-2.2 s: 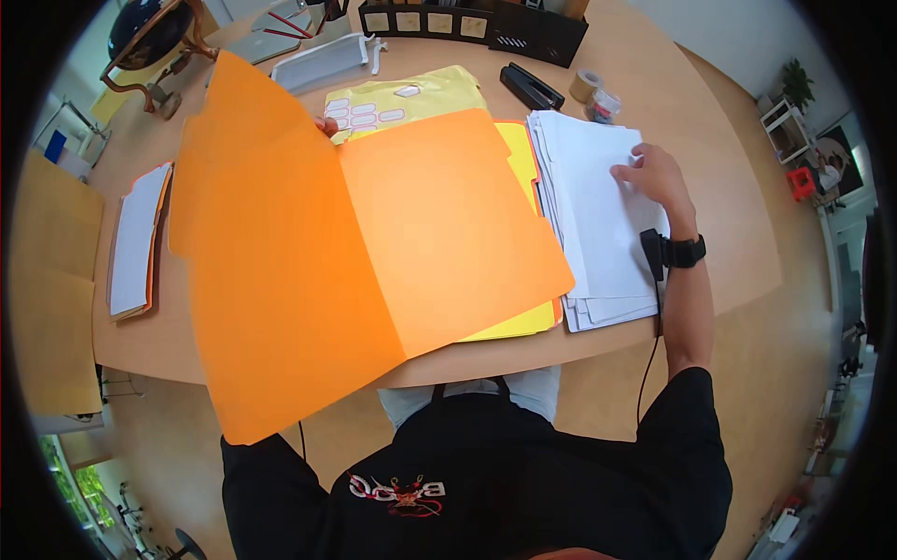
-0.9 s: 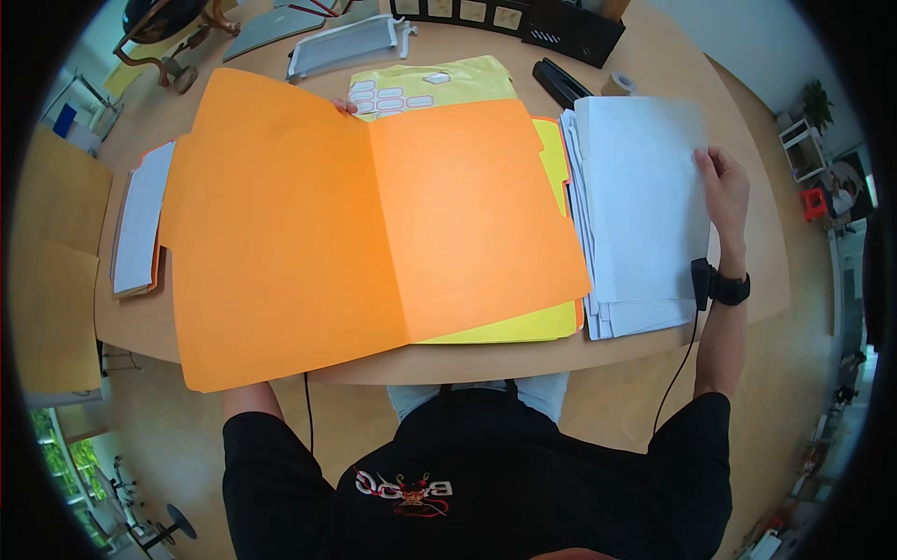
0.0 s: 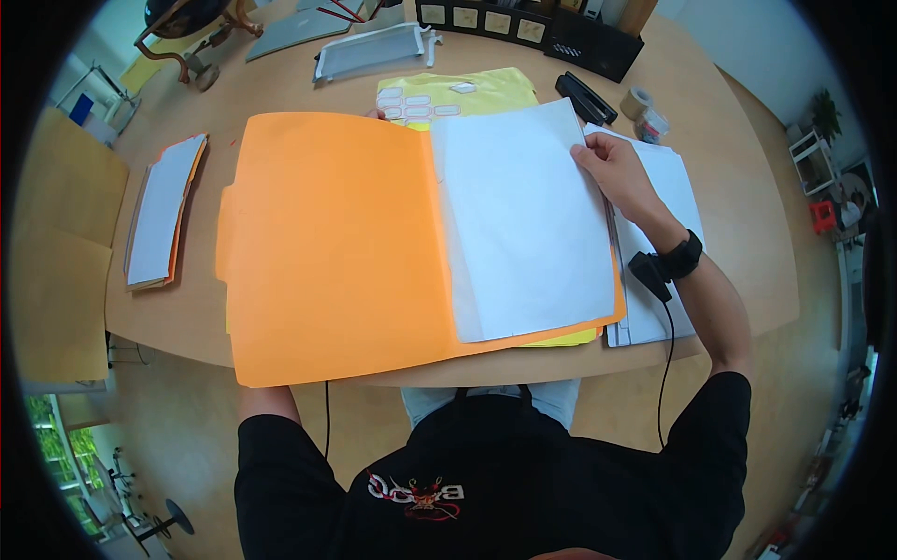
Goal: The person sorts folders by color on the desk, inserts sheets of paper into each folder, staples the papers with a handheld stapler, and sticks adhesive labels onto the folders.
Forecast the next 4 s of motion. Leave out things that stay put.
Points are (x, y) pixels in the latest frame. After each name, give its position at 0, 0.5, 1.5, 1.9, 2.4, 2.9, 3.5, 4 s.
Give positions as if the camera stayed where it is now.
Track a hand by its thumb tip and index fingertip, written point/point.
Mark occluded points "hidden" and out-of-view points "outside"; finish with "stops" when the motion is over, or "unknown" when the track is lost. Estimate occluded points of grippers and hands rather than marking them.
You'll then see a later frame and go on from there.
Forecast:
orange file folder: (421, 245) (416, 242) (419, 241) (421, 243) (418, 242) (415, 238) (552, 235) (536, 252)
black stapler: (586, 98) (586, 98) (462, 73) (564, 72) (582, 101) stops
left hand: (322, 126)/(339, 122) (321, 141)/(339, 137) (359, 138)/(379, 135) (379, 142)/(401, 138) (392, 143)/(416, 139) (421, 146)/(443, 143) (455, 200)/(469, 185) (457, 201)/(467, 187)
right hand: (577, 147)/(579, 155) (580, 160)/(588, 163) (457, 80)/(461, 78) (556, 87)/(574, 69) (573, 112)/(592, 102) (521, 199)/(498, 169) (586, 142)/(577, 124) (458, 116)/(452, 95)

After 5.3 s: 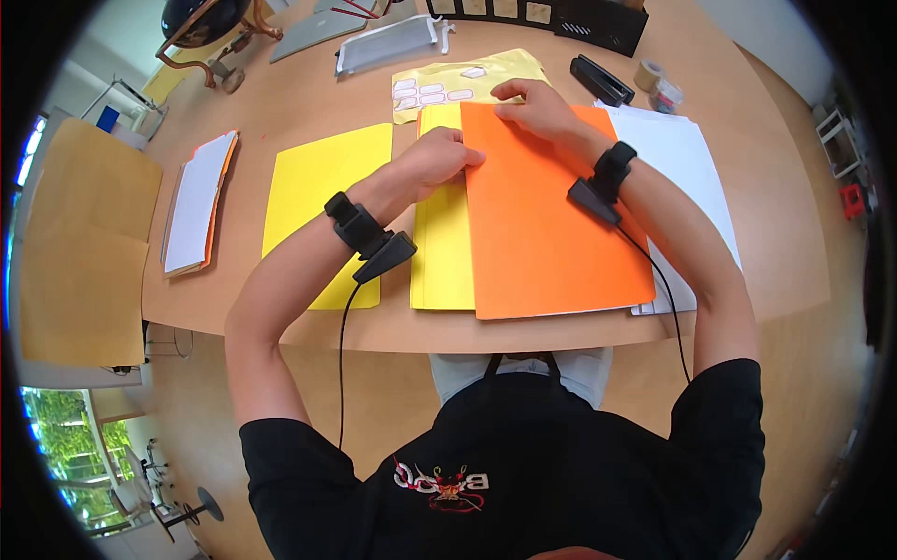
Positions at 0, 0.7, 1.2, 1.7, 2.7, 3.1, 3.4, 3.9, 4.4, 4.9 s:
orange file folder: (552, 217) (332, 231) (320, 211) (320, 211) (320, 211) (320, 211) (320, 211) hidden hidden hidden
yellow file folder: (446, 245) (446, 245) (446, 245) (515, 208) (522, 212) (538, 205) (493, 214) (444, 213) (447, 211) (453, 210)
white paper sheet: (680, 175) (680, 175) (680, 175) (680, 175) (680, 175) (680, 175) (680, 175) (675, 215) stops
left hand: (481, 154)/(485, 149) (269, 199)/(275, 193) (421, 128)/(418, 125) (463, 129)/(446, 109) (463, 129)/(449, 99) (462, 118)/(457, 117) (437, 99)/(450, 106) (433, 119)/(452, 122) (428, 107)/(448, 110) (429, 97)/(450, 99)
right hand: (501, 108)/(497, 97) (593, 154)/(599, 117) (594, 153)/(598, 117) (594, 153)/(597, 118) (593, 153)/(597, 119) (608, 137)/(600, 123) (602, 144)/(604, 119) (695, 169)/(705, 143) (714, 167)/(721, 172) (710, 174)/(717, 175)

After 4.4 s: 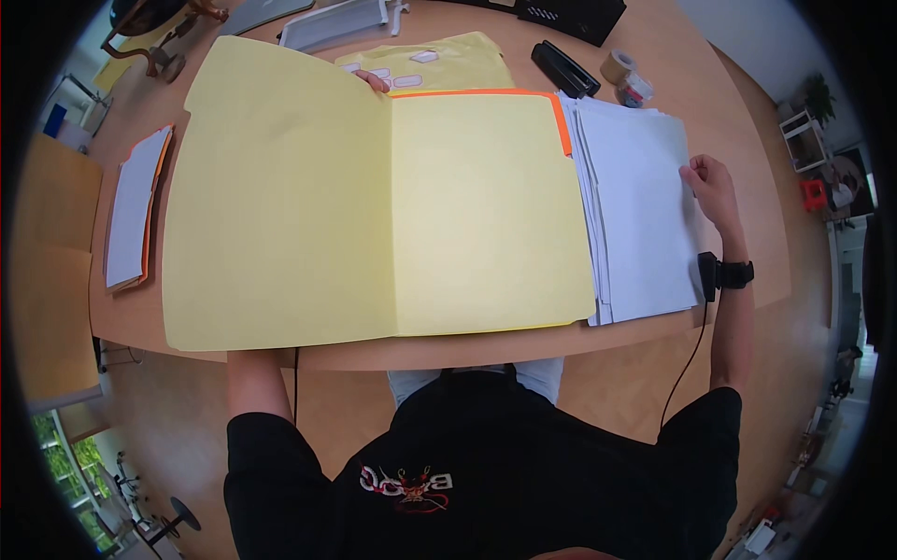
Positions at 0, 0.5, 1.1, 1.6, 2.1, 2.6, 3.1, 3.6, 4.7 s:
black stapler: (565, 69) (565, 69) (565, 69) (565, 69) (565, 69) (565, 69) (559, 69) (442, 33) (571, 65)
yellow file folder: (390, 214) (396, 214) (401, 216) (397, 215) (379, 212) (377, 216) (384, 213) (380, 212) (526, 216)
white paper sheet: (641, 210) (640, 214) (641, 211) (670, 145) (492, 204) (491, 215) (494, 217) (494, 217) hidden
left hand: (369, 99)/(393, 101) (372, 87)/(396, 88) (363, 80)/(389, 79) (367, 71)/(392, 70) (368, 68)/(395, 65) (356, 62)/(382, 58) (387, 60)/(415, 57) (388, 50)/(418, 46) (450, 161)/(437, 133)
right hand: (683, 169)/(689, 175) (678, 175)/(685, 177) (671, 181)/(673, 183) (737, 115)/(727, 120) (565, 150)/(564, 148) (555, 160)/(560, 161) (558, 69)/(586, 68) (432, 48)/(444, 35) (585, 71)/(582, 65)

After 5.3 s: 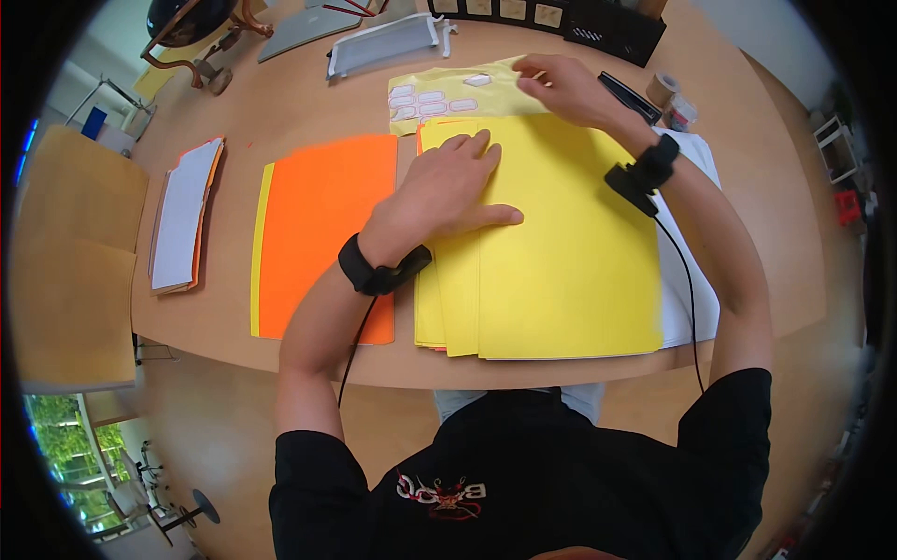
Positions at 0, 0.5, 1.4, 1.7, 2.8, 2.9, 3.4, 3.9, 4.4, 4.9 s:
yellow file folder: (569, 241) (565, 256) (578, 258) (362, 218) (341, 244) (338, 245) (331, 239) stops
yellow file folder: (461, 294) (461, 294) (461, 294) (461, 294) (461, 294) (461, 294) (545, 235) (556, 225) (567, 238) (572, 258)
left hand: (511, 218)/(496, 151) (511, 217)/(475, 152) (505, 161)/(499, 156) (273, 172)/(279, 157) (406, 200)/(348, 162) (401, 197)/(344, 163) (447, 157)/(408, 138) (452, 128)/(447, 98) (476, 148)/(482, 116) (474, 151)/(476, 129)
right hand: (525, 85)/(519, 70) (491, 124)/(496, 103) (546, 103)/(538, 98) (600, 131)/(601, 115) (592, 138)/(593, 121) (592, 139)/(594, 122) (596, 137)/(594, 122) (599, 131)/(592, 120) (617, 117)/(592, 114) (592, 144)/(586, 143)

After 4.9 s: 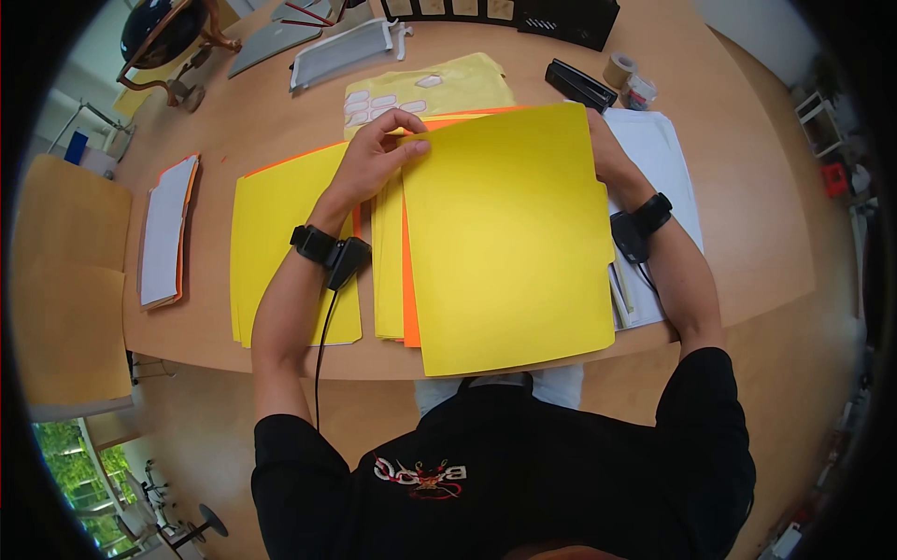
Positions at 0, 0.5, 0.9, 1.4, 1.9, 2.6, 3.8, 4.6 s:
black stapler: (580, 84) (580, 84) (580, 84) (580, 84) (580, 84) (580, 84) (400, 83) (557, 76)
yellow file folder: (509, 241) (404, 245) (399, 241) (400, 245) (399, 249) (391, 248) stops
white paper sheet: (655, 182) (655, 182) (649, 227) (667, 159) (520, 178) (484, 242) (496, 245) (496, 245)
left hand: (423, 148)/(425, 127) (368, 135)/(390, 125) (379, 138)/(401, 129) (354, 147)/(374, 135) (337, 155)/(355, 141) (330, 159)/(348, 145) (337, 142)/(357, 130) (359, 136)/(377, 124)
right hand: (539, 129)/(535, 130) (596, 103)/(595, 94) (665, 143)/(671, 145) (715, 73)/(712, 69) (580, 69)/(562, 69) (528, 137)/(520, 135) (396, 104)/(413, 94) (555, 94)/(574, 77)

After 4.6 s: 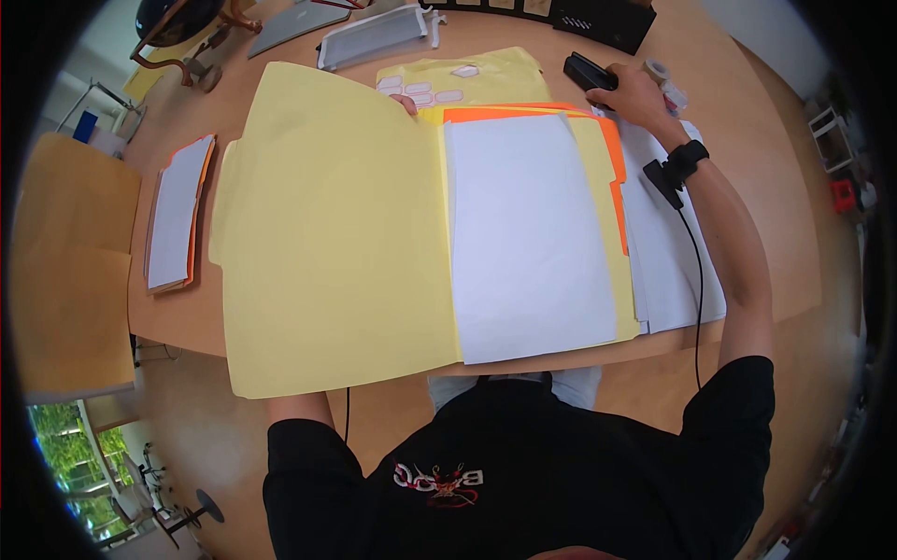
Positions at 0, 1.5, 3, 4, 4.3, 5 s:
yellow file folder: (428, 235) (559, 228) (525, 229) (524, 226) (486, 186) (316, 233)
left hand: (395, 121)/(413, 110) (446, 127)/(431, 112) (447, 125)/(438, 141) (443, 125)/(446, 109) (367, 84)/(375, 76) (257, 167)/(261, 161)
right hand: (592, 94)/(610, 80) (519, 213)/(496, 153) (560, 38)/(559, 39) (509, 104)/(510, 90) (594, 103)/(593, 93) (594, 134)/(598, 116)

